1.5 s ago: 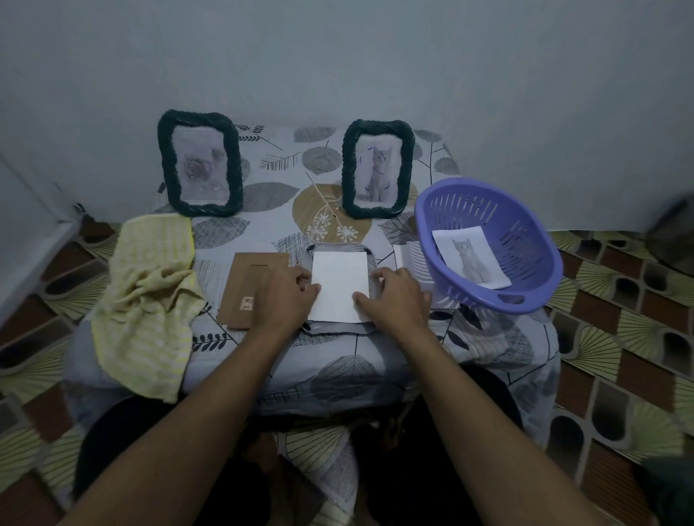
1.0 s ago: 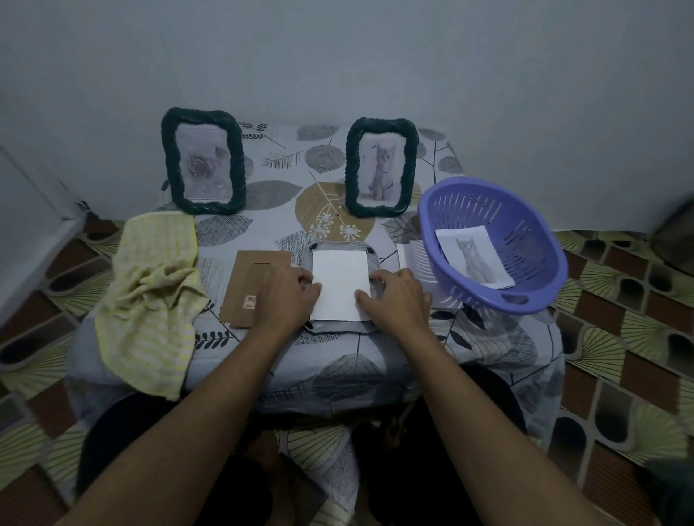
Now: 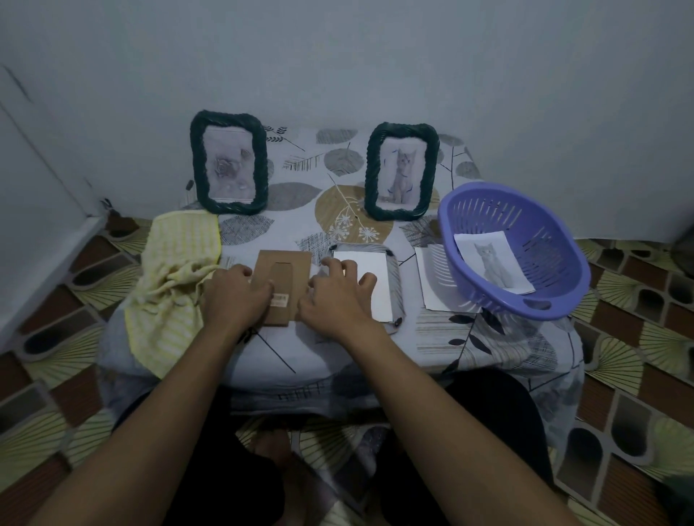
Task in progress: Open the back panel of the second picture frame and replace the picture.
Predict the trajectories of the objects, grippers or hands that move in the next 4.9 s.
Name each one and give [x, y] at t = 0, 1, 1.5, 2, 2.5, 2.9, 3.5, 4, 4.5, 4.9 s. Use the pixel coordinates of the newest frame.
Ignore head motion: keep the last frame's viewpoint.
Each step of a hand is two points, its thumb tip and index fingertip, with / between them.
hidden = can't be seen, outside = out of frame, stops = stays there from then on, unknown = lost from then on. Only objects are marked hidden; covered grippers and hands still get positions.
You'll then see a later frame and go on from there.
brown cardboard back panel: [279, 287] [322, 250] [363, 275] [363, 283] [361, 286] stops
left hand: [270, 278]/[252, 276] [291, 246]/[290, 242] [341, 267]/[337, 273] [335, 275]/[332, 275] [333, 277]/[332, 277] [333, 279]/[329, 276] [338, 279]/[332, 286] [343, 290]/[332, 295] [347, 294]/[336, 295] [336, 251]/[333, 243]
right hand: [307, 291]/[309, 286] [359, 259]/[354, 258] [389, 281]/[390, 281] [385, 289]/[391, 293] [394, 289]/[390, 287] [393, 292]/[389, 291] [391, 290]/[390, 287] [385, 285]/[386, 272] [360, 282]/[360, 259] [359, 283]/[360, 261]

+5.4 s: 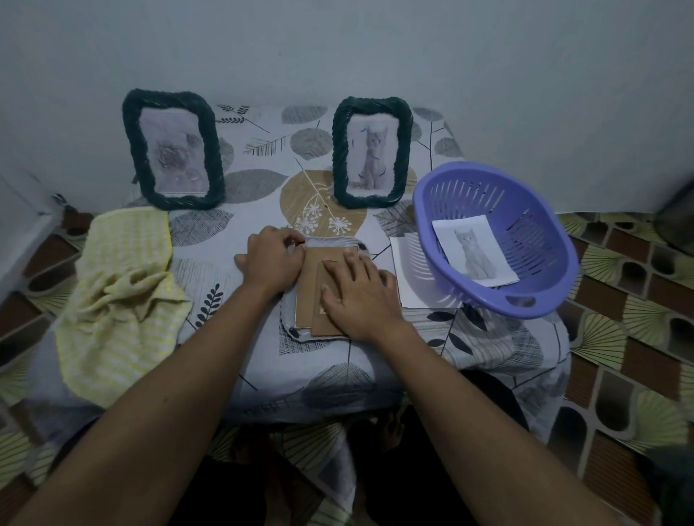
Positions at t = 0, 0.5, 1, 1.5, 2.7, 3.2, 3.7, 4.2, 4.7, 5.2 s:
left hand: [304, 246]/[306, 243] [294, 247]/[305, 249] [296, 260]/[287, 240] [317, 299]/[283, 254] [319, 301]/[285, 254] [319, 301]/[285, 254] [319, 300]/[284, 255] [308, 320]/[309, 283] [307, 328]/[303, 313] [306, 318]/[298, 319]
right hand: [326, 285]/[328, 261] [325, 284]/[328, 262] [327, 283]/[327, 260] [327, 283]/[326, 259] [358, 260]/[360, 251] [357, 259]/[360, 246] [341, 276]/[344, 251] [338, 280]/[340, 257] stops

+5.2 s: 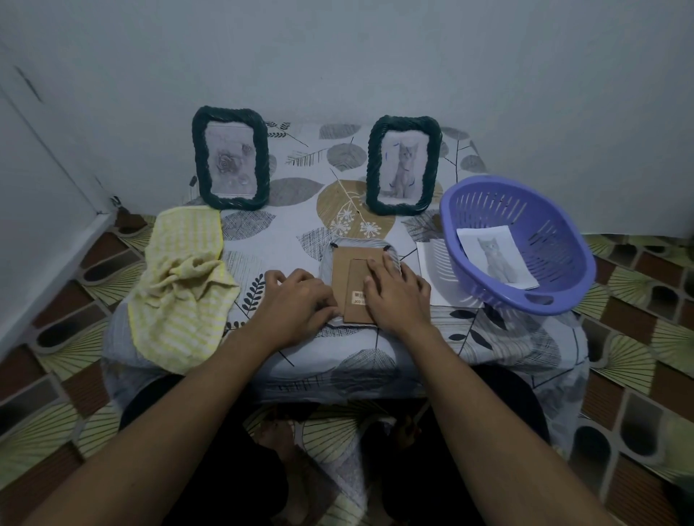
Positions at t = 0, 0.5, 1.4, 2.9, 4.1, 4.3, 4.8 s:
brown cardboard back panel: [359, 283] [359, 283] [360, 284] [360, 284] [359, 283] [352, 280] [314, 262]
gray picture frame: [359, 284] [359, 283] [361, 284] [360, 284] [359, 283] [353, 280] [312, 262]
left hand: [339, 306]/[332, 307] [334, 276]/[323, 259] [351, 290]/[317, 257] [349, 289]/[317, 257] [353, 290]/[319, 277] [331, 270]/[319, 272] [287, 247]/[284, 237]
right hand: [369, 275]/[371, 256] [370, 275]/[370, 257] [390, 291]/[384, 274] [394, 310]/[393, 310] [371, 289]/[360, 277] [365, 288]/[353, 275] [323, 273]/[312, 260]

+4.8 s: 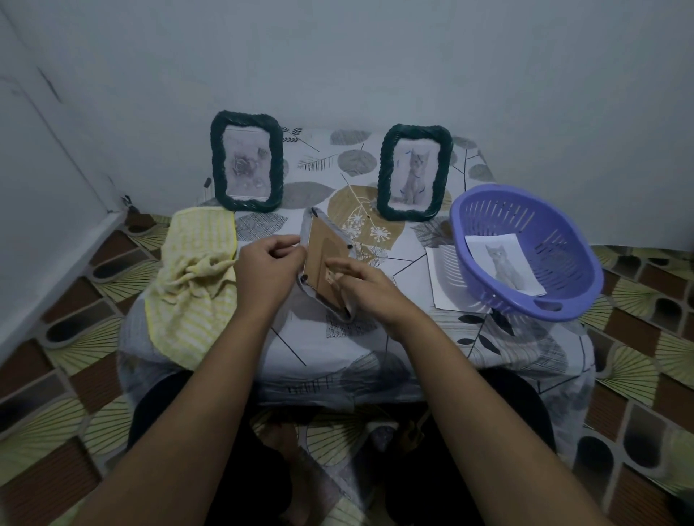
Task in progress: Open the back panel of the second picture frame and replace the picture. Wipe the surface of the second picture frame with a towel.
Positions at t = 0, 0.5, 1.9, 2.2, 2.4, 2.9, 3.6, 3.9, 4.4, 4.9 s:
gray picture frame: [326, 264] [369, 264] [322, 276] [328, 275] [330, 276] [328, 272] [338, 266] [329, 269] [341, 270] [341, 277]
yellow striped towel: [196, 281] [196, 281] [206, 284] [218, 285] [238, 286] [270, 282] [284, 280] [280, 267] [290, 271] [291, 272]
left hand: [303, 248]/[299, 239] [360, 241]/[370, 233] [235, 272]/[225, 274] [234, 247]/[229, 260] [255, 249]/[254, 262] [322, 261]/[322, 258] [350, 292]/[357, 272] [332, 251]/[330, 218] [338, 250]/[335, 218] [335, 247]/[328, 213]
right hand: [337, 274]/[326, 262] [392, 229]/[372, 233] [355, 263]/[343, 256] [360, 260]/[347, 252] [362, 260]/[349, 255] [356, 258]/[344, 254] [372, 249]/[357, 242] [360, 249]/[348, 241] [375, 252]/[358, 240] [376, 261]/[361, 251]

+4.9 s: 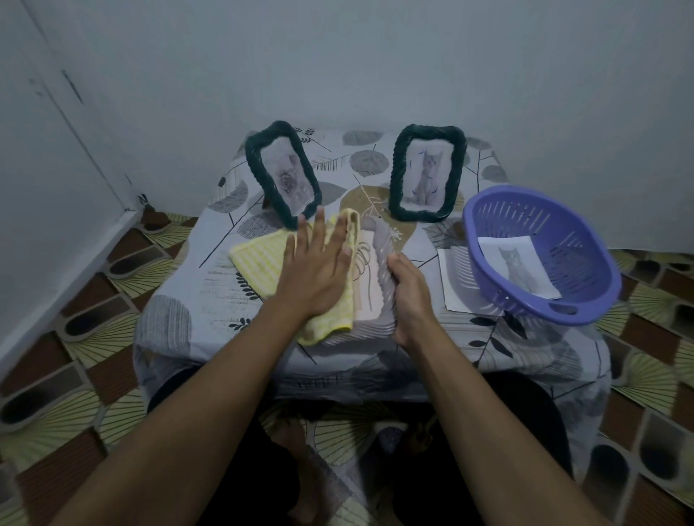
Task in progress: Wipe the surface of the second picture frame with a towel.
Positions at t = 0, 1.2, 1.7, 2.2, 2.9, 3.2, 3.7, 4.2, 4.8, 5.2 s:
gray picture frame: [352, 277] [347, 278] [353, 275] [362, 257] [369, 263] [367, 263] [350, 271] [359, 262] [348, 265] [343, 280]
yellow striped towel: [303, 270] [304, 269] [302, 270] [315, 294] [314, 293] [315, 295] [303, 283] [320, 291] [317, 274] [296, 259]
left hand: [347, 247]/[340, 213] [345, 241]/[324, 208] [332, 240]/[325, 205] [356, 286]/[364, 245] [327, 247]/[335, 268] [336, 258]/[335, 271] [309, 227]/[316, 263] [369, 281]/[344, 236] [367, 259]/[351, 215] [312, 207]/[294, 193]
right hand: [387, 261]/[372, 251] [380, 261]/[367, 251] [385, 258]/[375, 250] [398, 244]/[383, 235] [407, 255]/[397, 247] [410, 243]/[390, 242] [387, 247]/[373, 239] [391, 236]/[373, 237] [385, 242]/[363, 244] [376, 239]/[365, 259]

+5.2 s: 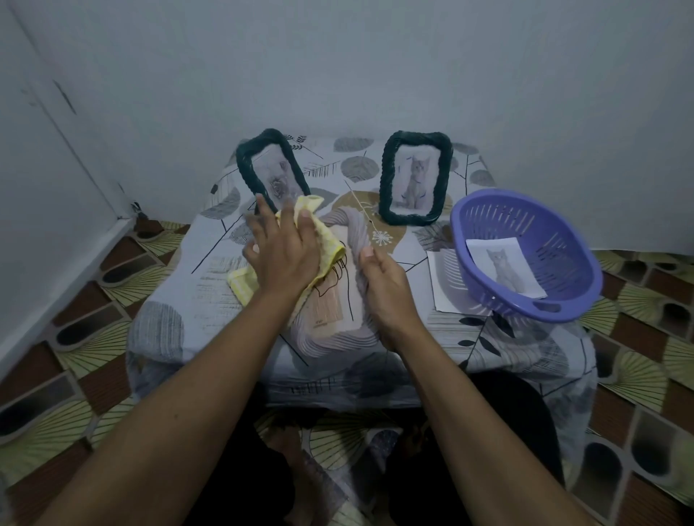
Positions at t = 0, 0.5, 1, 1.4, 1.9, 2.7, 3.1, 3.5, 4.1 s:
gray picture frame: [333, 282] [349, 260] [343, 257] [369, 239] [333, 276] [344, 259] [349, 253] [343, 254] [341, 257]
yellow striped towel: [287, 262] [305, 266] [286, 275] [297, 290] [279, 281] [316, 262] [290, 271] [286, 270] [302, 263]
left hand: [302, 212]/[284, 199] [361, 270]/[347, 224] [321, 236]/[296, 214] [320, 247]/[300, 240] [275, 222]/[283, 239] [380, 289]/[382, 256] [335, 251]/[308, 218] [311, 241]/[301, 209] [351, 269]/[344, 227]
right hand: [363, 241]/[354, 262] [384, 236]/[367, 234] [383, 235]/[361, 239] [407, 240]/[388, 235] [412, 244]/[377, 244] [406, 251]/[375, 252] [406, 244]/[376, 243] [405, 245]/[377, 242] [400, 240]/[369, 242]

